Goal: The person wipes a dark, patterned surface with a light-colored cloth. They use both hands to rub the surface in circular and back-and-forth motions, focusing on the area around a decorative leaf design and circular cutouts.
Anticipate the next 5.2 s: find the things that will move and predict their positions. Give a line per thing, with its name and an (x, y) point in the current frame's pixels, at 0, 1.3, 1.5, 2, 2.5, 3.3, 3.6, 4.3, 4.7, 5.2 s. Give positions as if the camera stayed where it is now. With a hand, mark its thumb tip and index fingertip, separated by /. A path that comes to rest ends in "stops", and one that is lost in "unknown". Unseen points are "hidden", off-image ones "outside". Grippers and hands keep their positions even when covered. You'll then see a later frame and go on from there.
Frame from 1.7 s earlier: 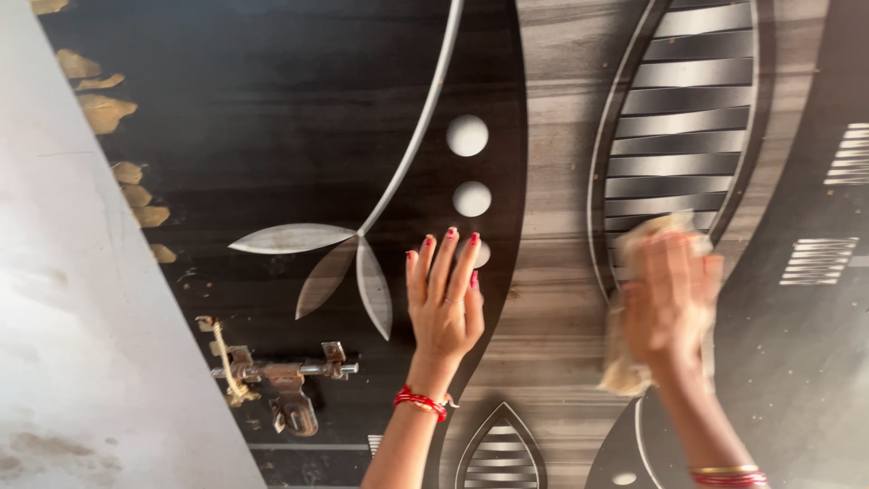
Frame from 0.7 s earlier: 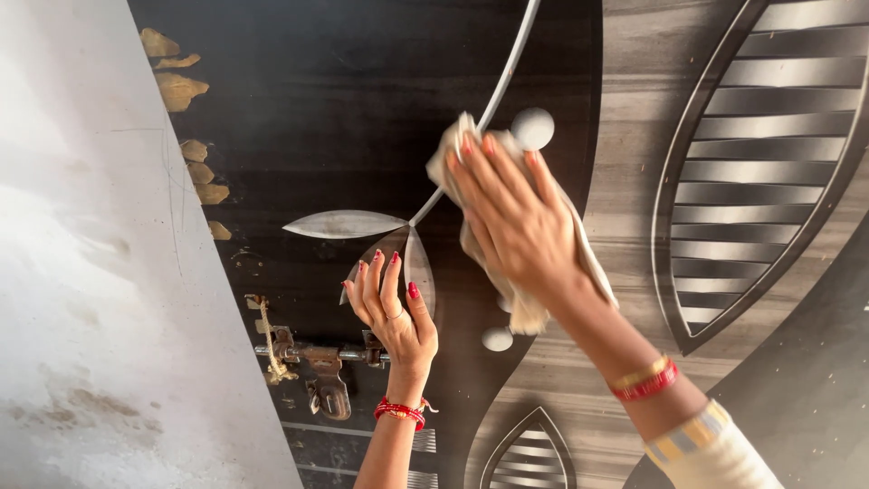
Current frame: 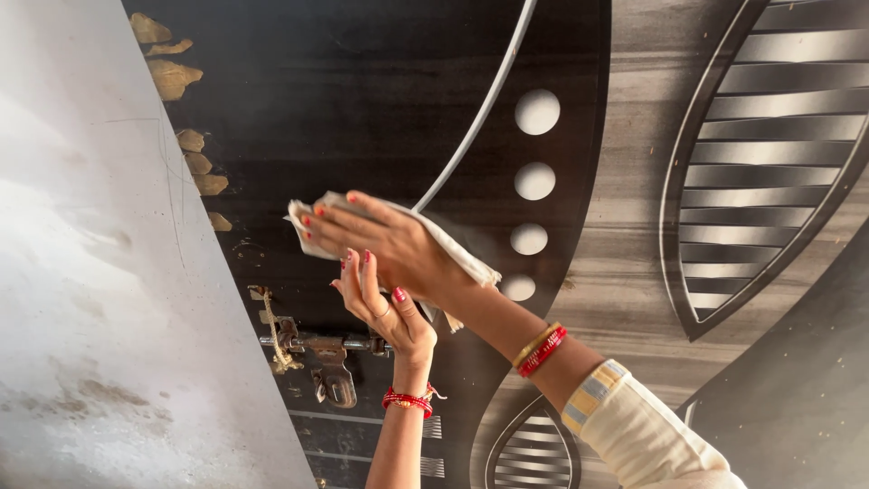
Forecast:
light beige cloth: (387, 251) (458, 392) (452, 399) (468, 403) (611, 380) (767, 397) (608, 364) (541, 338) (497, 317) (369, 256)
left hand: (400, 287)/(368, 253) (463, 394)/(429, 359) (452, 406)/(420, 373) (470, 404)/(440, 370) (564, 403)/(560, 360) (556, 409)/(554, 367) (539, 410)/(530, 365) (582, 339)/(562, 297) (543, 310)/(534, 263) (390, 228)/(342, 186)
right hand: (345, 267)/(302, 226) (432, 400)/(420, 372) (431, 419)/(405, 386) (450, 404)/(423, 381) (586, 363)/(585, 332) (779, 377)/(835, 358) (565, 352)/(595, 305) (600, 365)/(578, 288) (701, 278)/(711, 235) (698, 270)/(711, 228)

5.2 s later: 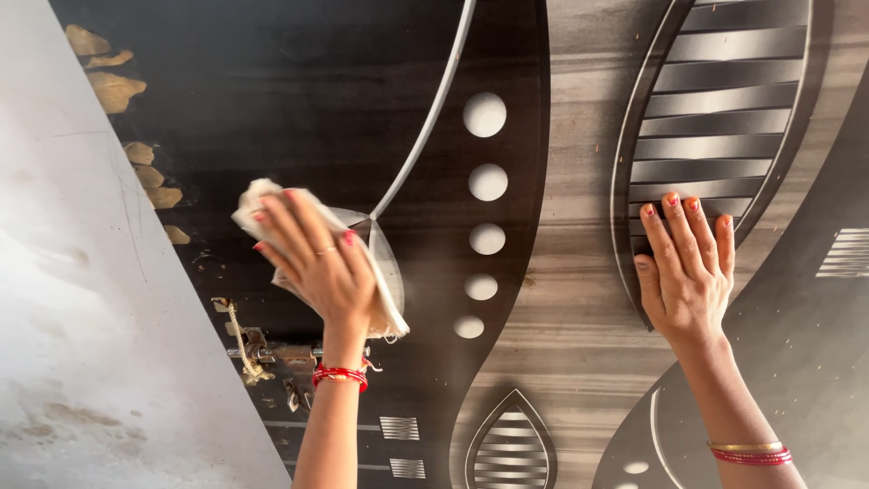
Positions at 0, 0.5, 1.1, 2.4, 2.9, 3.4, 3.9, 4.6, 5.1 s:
light beige cloth: (323, 261) (442, 226) (512, 190) (416, 259) (573, 279) (406, 220) (498, 171) (479, 278) (312, 279)
left hand: (342, 231)/(289, 193) (489, 205)/(451, 151) (578, 181)/(571, 115) (445, 233)/(402, 186) (626, 277)/(633, 222) (444, 196)/(405, 143) (546, 137)/(501, 76) (526, 263)/(514, 210) (331, 247)/(274, 213)
right hand: (641, 248)/(649, 207) (645, 247)/(653, 208) (656, 245)/(660, 206) (656, 244)/(656, 207) (668, 243)/(667, 204) (665, 246)/(666, 208) stops

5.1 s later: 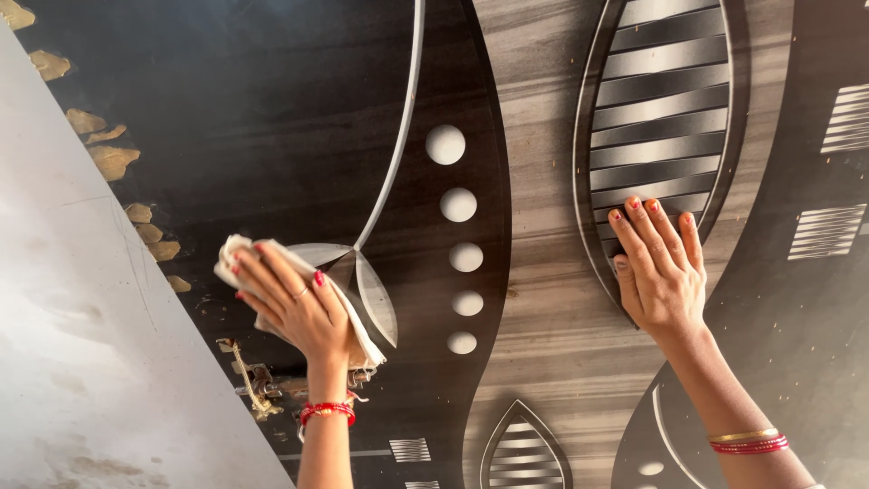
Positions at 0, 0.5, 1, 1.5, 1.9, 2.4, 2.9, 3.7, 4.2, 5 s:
light beige cloth: (299, 304) (441, 302) (535, 234) (389, 249) (308, 274) (404, 362) (392, 432) (567, 281) (569, 265) (581, 271)
left hand: (314, 272)/(259, 246) (476, 276)/(425, 242) (591, 233)/(592, 176) (426, 221)/(379, 178) (323, 238)/(263, 211) (432, 343)/(401, 310) (400, 414)/(357, 403) (608, 271)/(593, 219) (608, 271)/(584, 212) (549, 269)/(544, 220)

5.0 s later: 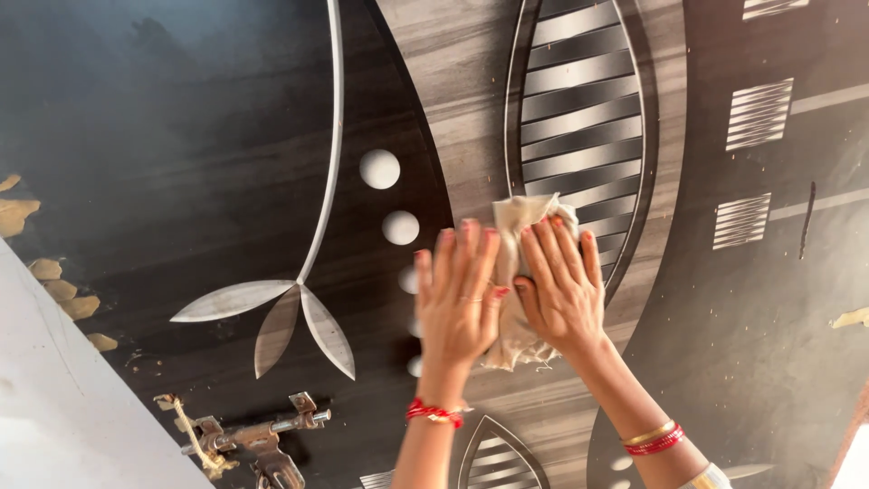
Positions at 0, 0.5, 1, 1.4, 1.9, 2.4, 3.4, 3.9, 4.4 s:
light beige cloth: (532, 278) (601, 276) (503, 322) (616, 243) (540, 239) (497, 191) (544, 324) (523, 363) (719, 313)
left hand: (501, 282)/(489, 235) (453, 276)/(449, 236) (450, 279)/(442, 238) (443, 274)/(438, 238) (443, 276)/(440, 240) (422, 281)/(416, 239) (425, 280)/(419, 237) stops
right hand: (522, 276)/(530, 230) (600, 275)/(615, 235) (460, 336)/(465, 279) (581, 228)/(618, 175) (502, 246)/(508, 182) (457, 188)/(453, 131) (518, 317)/(521, 274) (487, 366)/(482, 327) (721, 293)/(763, 264)

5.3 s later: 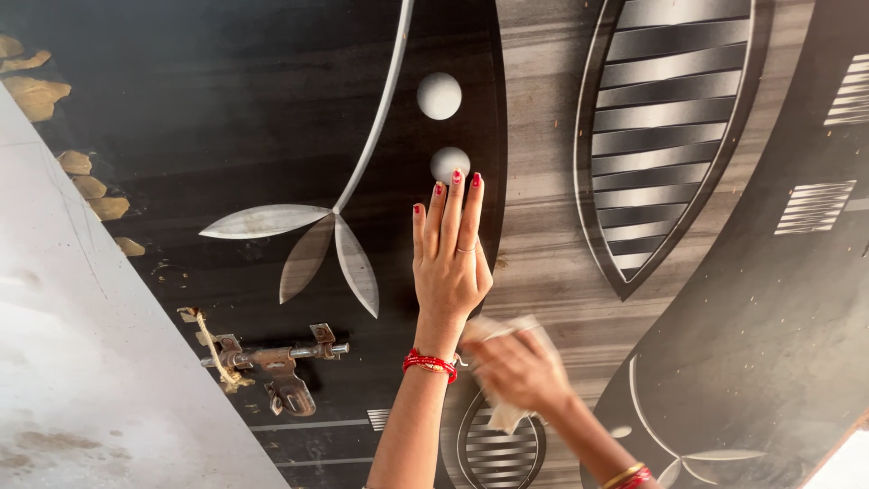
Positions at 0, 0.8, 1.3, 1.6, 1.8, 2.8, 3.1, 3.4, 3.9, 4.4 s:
light beige cloth: (511, 367) (608, 251) (617, 147) (805, 178) (806, 286) (516, 252) (467, 253) (484, 253) (463, 255) (294, 260)
left hand: (470, 228)/(475, 183) (468, 228)/(473, 182) (466, 225)/(464, 184) (471, 225)/(465, 183) (471, 227)/(467, 183) (456, 245)/(452, 201) (469, 263)/(456, 209) (497, 237)/(467, 187) (476, 247)/(472, 194) (299, 223)/(217, 211)
right hand: (480, 365)/(470, 340) (583, 229)/(607, 187) (584, 135)/(587, 67) (813, 139)/outside (849, 247)/outside (474, 243)/(465, 192) (467, 251)/(451, 166) (491, 229)/(490, 158) (540, 193)/(528, 144) (540, 196)/(528, 150)

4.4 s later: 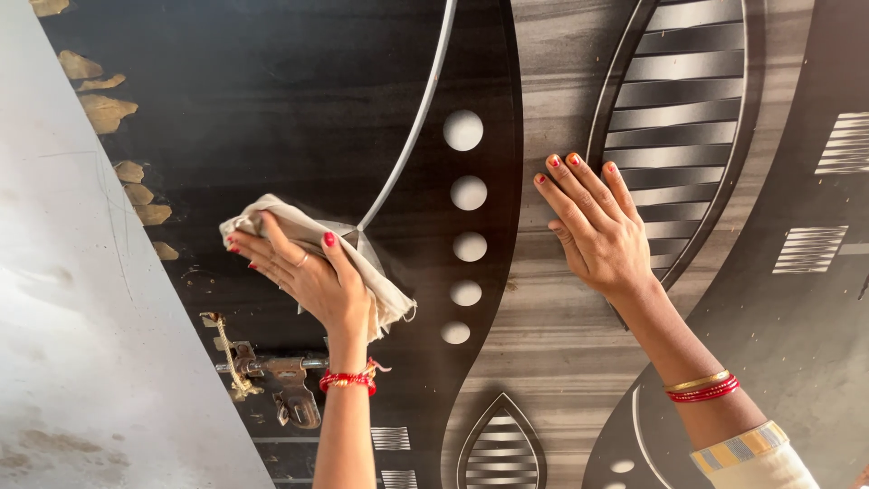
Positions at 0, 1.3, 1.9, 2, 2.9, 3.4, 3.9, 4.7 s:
light beige cloth: (320, 265) (434, 186) (331, 297) (356, 309) (397, 412) (519, 289) (539, 249) (528, 256)
left hand: (328, 231)/(256, 217) (468, 162)/(413, 115) (344, 262)/(270, 263) (372, 280)/(303, 274) (395, 388)/(342, 392) (551, 273)/(517, 231) (571, 236)/(532, 189) (466, 253)/(475, 229)
right hand: (548, 219)/(539, 177) (675, 189)/(662, 162) (659, 195)/(643, 168) (658, 195)/(642, 168) (655, 193)/(640, 171) (660, 193)/(644, 170) (589, 230)/(591, 187) (489, 249)/(493, 198)

